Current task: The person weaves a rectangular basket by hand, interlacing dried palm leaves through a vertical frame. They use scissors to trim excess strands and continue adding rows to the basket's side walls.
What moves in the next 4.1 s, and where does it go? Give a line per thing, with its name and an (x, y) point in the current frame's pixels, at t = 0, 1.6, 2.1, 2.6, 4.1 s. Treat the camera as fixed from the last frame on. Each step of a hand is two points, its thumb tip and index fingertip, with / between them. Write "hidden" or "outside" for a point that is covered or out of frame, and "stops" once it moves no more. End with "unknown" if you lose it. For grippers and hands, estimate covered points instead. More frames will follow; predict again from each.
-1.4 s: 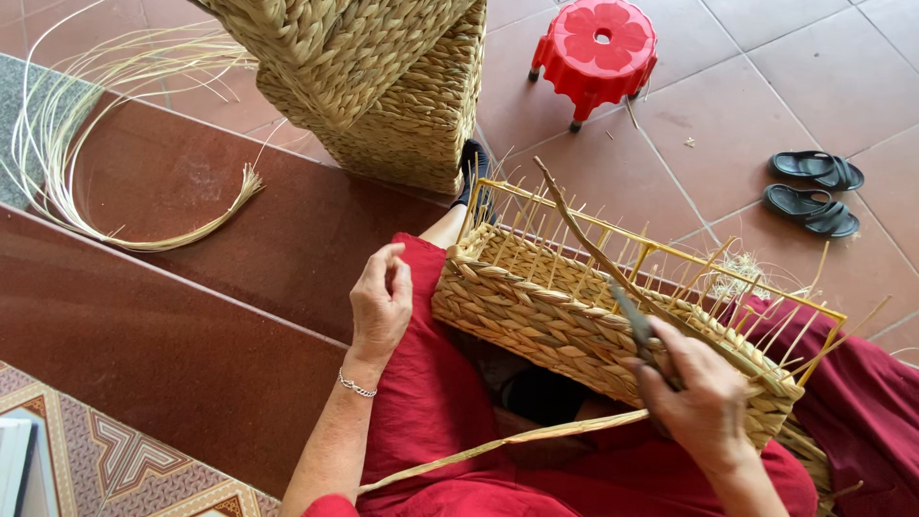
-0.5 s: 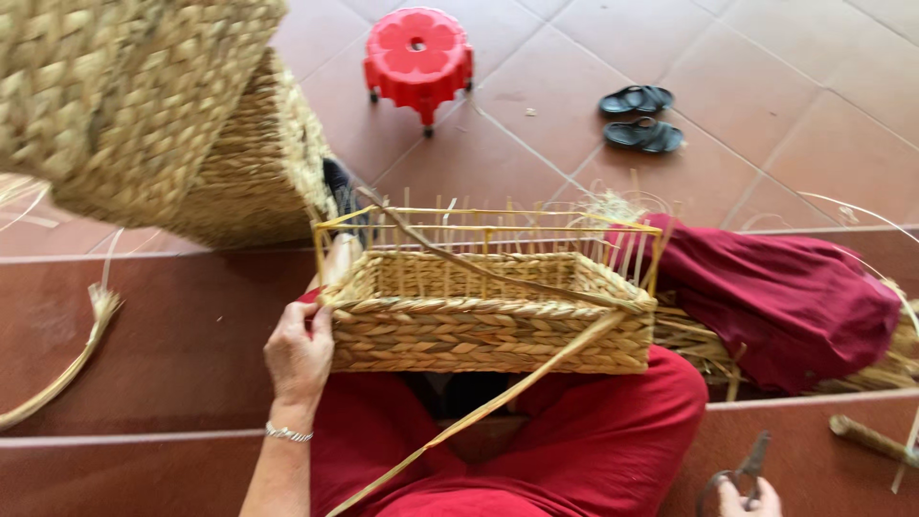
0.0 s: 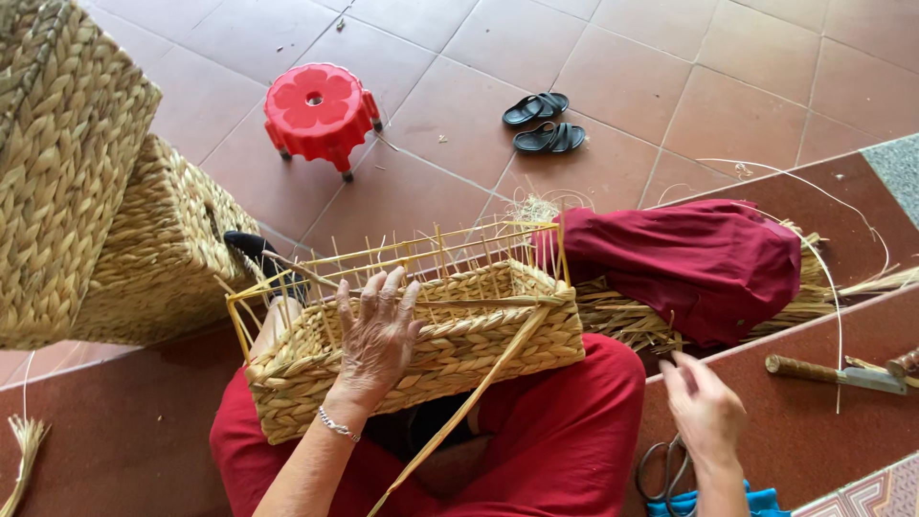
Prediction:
partly woven rectangular basket: (416, 333) hidden hidden (468, 294) (403, 339)
narrow knife with wooden handle: (836, 375) (855, 385) (849, 454) (842, 445) (842, 445)
thin pale rattan strip: (829, 280) (829, 280) (829, 280) outside (504, 142)
right hand: (657, 371)/(670, 360) (778, 356)/(782, 367) (830, 398)/(850, 390) (777, 345)/(781, 335) (543, 316)/(544, 298)

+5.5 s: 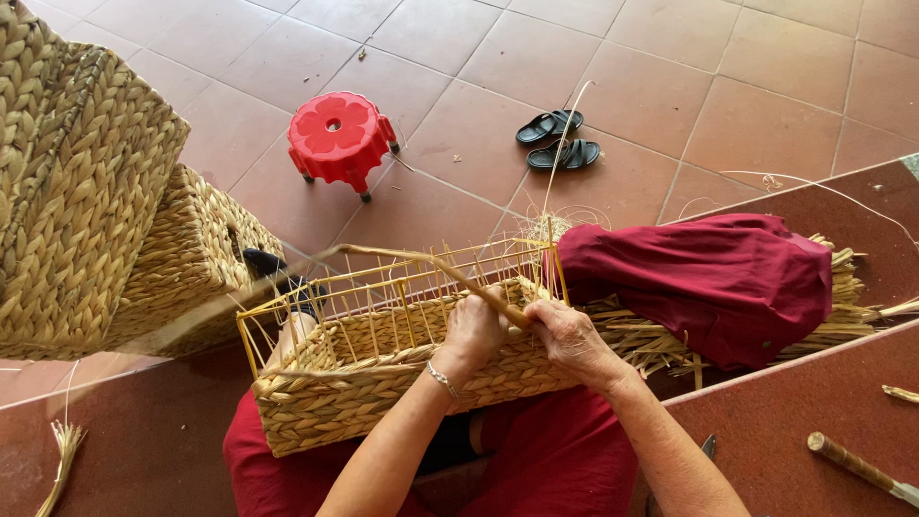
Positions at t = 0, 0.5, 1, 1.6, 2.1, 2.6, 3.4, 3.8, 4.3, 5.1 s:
brownish dried palm strand: (373, 371) (468, 457) (458, 439) (355, 410) (395, 271) (343, 330) (435, 345) (437, 342) (358, 366) (358, 366)
long tan dried palm strand: (337, 250) (349, 360) (333, 403) (319, 431) (337, 423) (453, 426) (516, 385) stops
thick golden dried palm strand: hidden hidden hidden hidden hidden hidden hidden (629, 309) (578, 386) (428, 400)
left hand: (506, 306)/(503, 311) (520, 365)/(523, 351) (441, 361)/(439, 359) (458, 352)/(461, 339) (499, 314)/(495, 316) (444, 342)/(435, 337) (418, 354)/(407, 352) (426, 354)/(416, 339) (491, 426)/(512, 418) (277, 426)/(303, 404)
right hand: (530, 323)/(525, 319) (517, 318)/(515, 316) (515, 314)/(519, 315) (517, 334)/(507, 317) (516, 322)/(514, 316) (499, 338)/(499, 333) (627, 344)/(613, 326) (625, 318)/(628, 318) (432, 514)/(425, 504) (517, 364)/(497, 365)

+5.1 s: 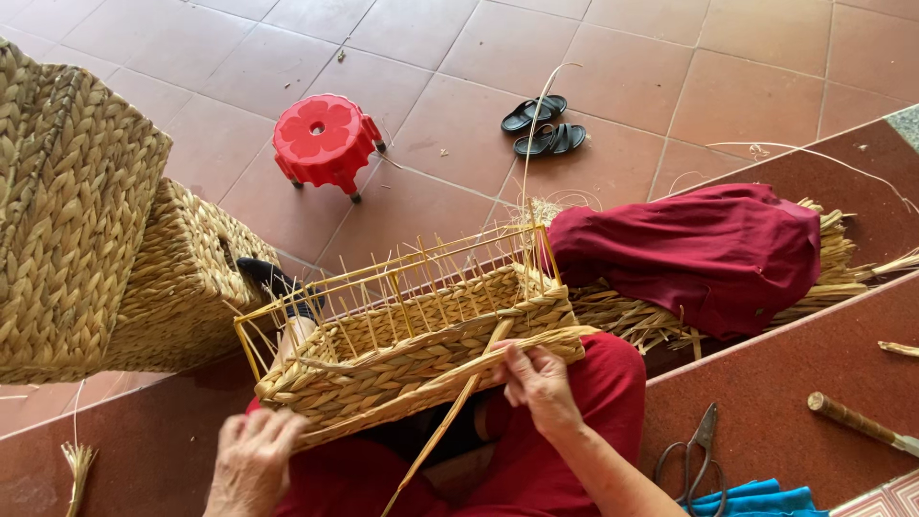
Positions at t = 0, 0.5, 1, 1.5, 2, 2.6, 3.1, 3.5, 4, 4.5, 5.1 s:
long tan dried palm strand: (448, 419) (448, 419) (460, 405) (462, 407) (412, 401) (433, 395) (365, 417) (330, 414) (335, 451) (318, 421) (323, 457)
thick golden dried palm strand: (431, 391) (348, 427) (345, 419) (340, 423) (334, 429) (334, 432) (328, 462) (385, 431) (292, 485) (308, 480) (303, 491)
left hand: (284, 429)/(307, 405) (473, 355)/(473, 347) (477, 319)/(473, 314) (507, 323)/(497, 320) (454, 350)/(459, 326) (483, 307)/(477, 306) (461, 340)/(466, 322) (398, 340)/(407, 329) (455, 365)/(454, 366) (432, 331)/(432, 324) (437, 329)/(435, 322)
right hand: (515, 349)/(496, 351) (446, 408)/(446, 404) (504, 316)/(505, 308) (507, 310)/(508, 305) (501, 314)/(483, 298) (504, 314)/(495, 303) (493, 319)/(488, 318) (485, 321)/(482, 315) (486, 317)/(486, 316) (481, 326)/(482, 321) (479, 329)/(479, 323)

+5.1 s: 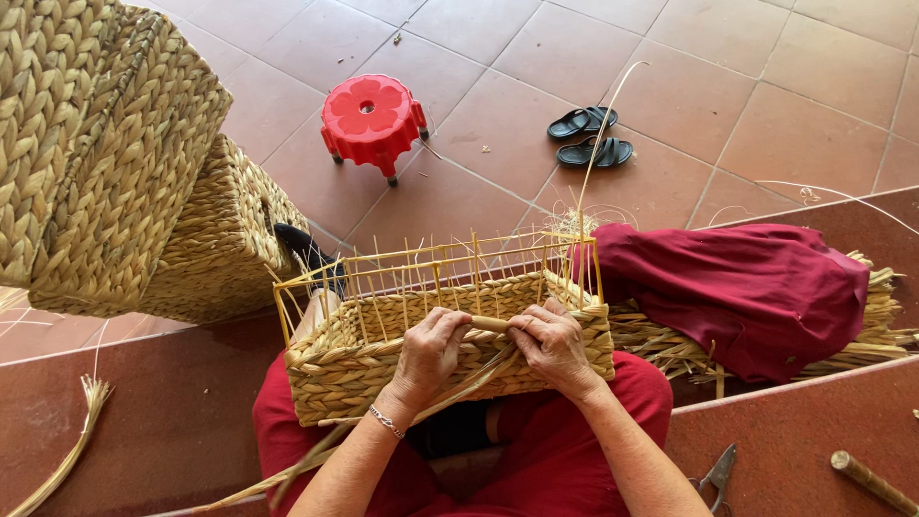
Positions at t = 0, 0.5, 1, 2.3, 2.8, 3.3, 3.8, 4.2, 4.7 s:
long tan dried palm strand: (337, 431) (345, 451) (368, 455) (366, 351) (363, 327) (404, 309) (397, 293) (344, 348) (396, 376)
thick golden dried palm strand: (316, 461) (324, 460) (353, 446) (346, 445) (292, 374) (259, 365) (295, 321) (331, 363) (360, 398)
left hand: (467, 324)/(466, 317) (500, 354)/(496, 334) (510, 348)/(507, 331) (464, 396)/(452, 360) (444, 351)/(457, 329) (502, 301)/(495, 301) (492, 354)/(496, 328) (432, 347)/(435, 334) (462, 415)/(489, 400)
right hand: (508, 331)/(509, 324) (514, 329)/(512, 324) (517, 330)/(512, 325) (514, 308)/(508, 295) (508, 327)/(502, 315) (520, 325)/(506, 313) (502, 318)/(501, 314) (498, 314)/(511, 320) (497, 312)/(489, 309)

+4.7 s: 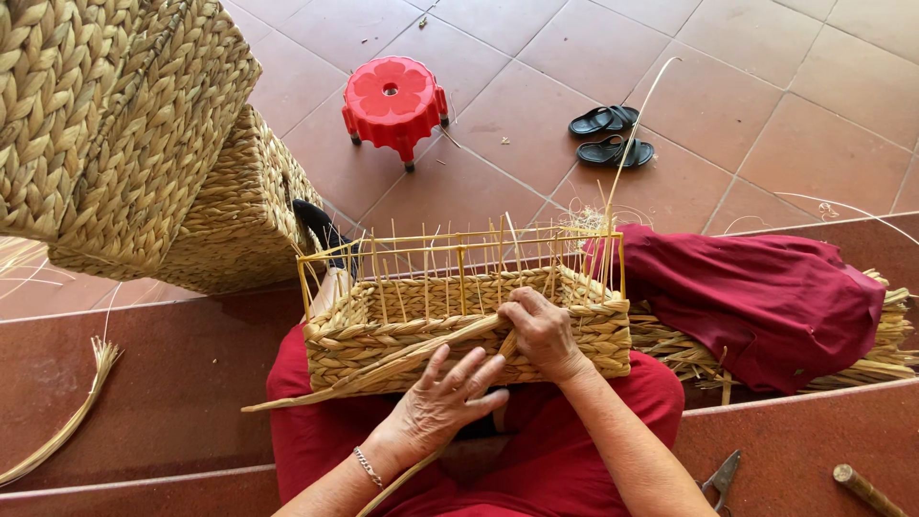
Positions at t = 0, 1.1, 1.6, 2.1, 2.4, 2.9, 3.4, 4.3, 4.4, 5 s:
long tan dried palm strand: (409, 359) (383, 270) (361, 322) (347, 346) (349, 342) (360, 316) (359, 366) (420, 407) (422, 408) (335, 423)
thick golden dried palm strand: (373, 378) (378, 403) (412, 400) (348, 413) (356, 355) (366, 295) (351, 281) (345, 349) (342, 387) (333, 354)
left hand: (473, 402)/(502, 389) (492, 332)/(499, 331) (433, 321)/(438, 315) (456, 359)/(435, 336) (436, 331)/(437, 324) (451, 328)/(455, 304) (483, 309)/(475, 317) (430, 322)/(430, 320) (435, 342)/(431, 341) (455, 369)/(436, 341)
right hand: (514, 303)/(506, 299) (508, 306)/(506, 303) (505, 304)/(507, 305) (502, 298)/(492, 290) (499, 329)/(490, 310) (493, 327)/(495, 308) (502, 315)/(497, 307) (488, 309)/(491, 308) (489, 304)/(492, 303) (484, 312)/(477, 304)

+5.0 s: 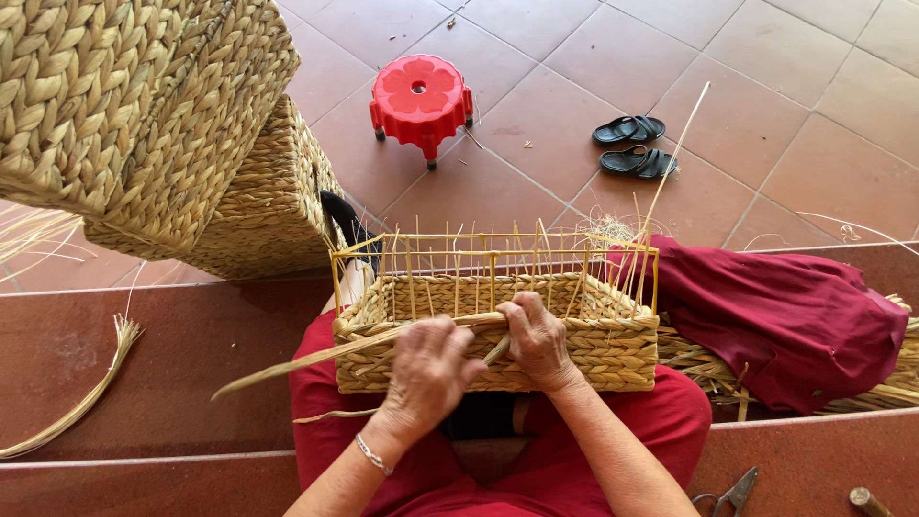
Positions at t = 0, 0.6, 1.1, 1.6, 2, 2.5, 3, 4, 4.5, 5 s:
long tan dried palm strand: (359, 414) (463, 255) (484, 234) (513, 281) (496, 297) (378, 302) (352, 342) (343, 390) (362, 451) (445, 390)
thick golden dried palm strand: (359, 345) (357, 342) (366, 367) (361, 421) (430, 382) (398, 393) (392, 391) (327, 313) (355, 303) (343, 368)
left hand: (480, 368)/(463, 339) (486, 325)/(497, 312) (493, 285)/(499, 257) (455, 319)/(458, 321) (441, 317)/(451, 329) (370, 328)/(375, 320) (323, 331)/(352, 340) (464, 332)/(459, 345) (482, 362)/(482, 352) (424, 346)/(419, 335)
right hand: (510, 313)/(504, 305) (507, 310)/(509, 295) (490, 315)/(498, 314) (503, 312)/(506, 298) (489, 311)/(499, 306) (490, 312)/(500, 301) (492, 329)/(484, 313) (495, 326)/(490, 314) (481, 320)/(483, 314) (478, 317)/(485, 318)

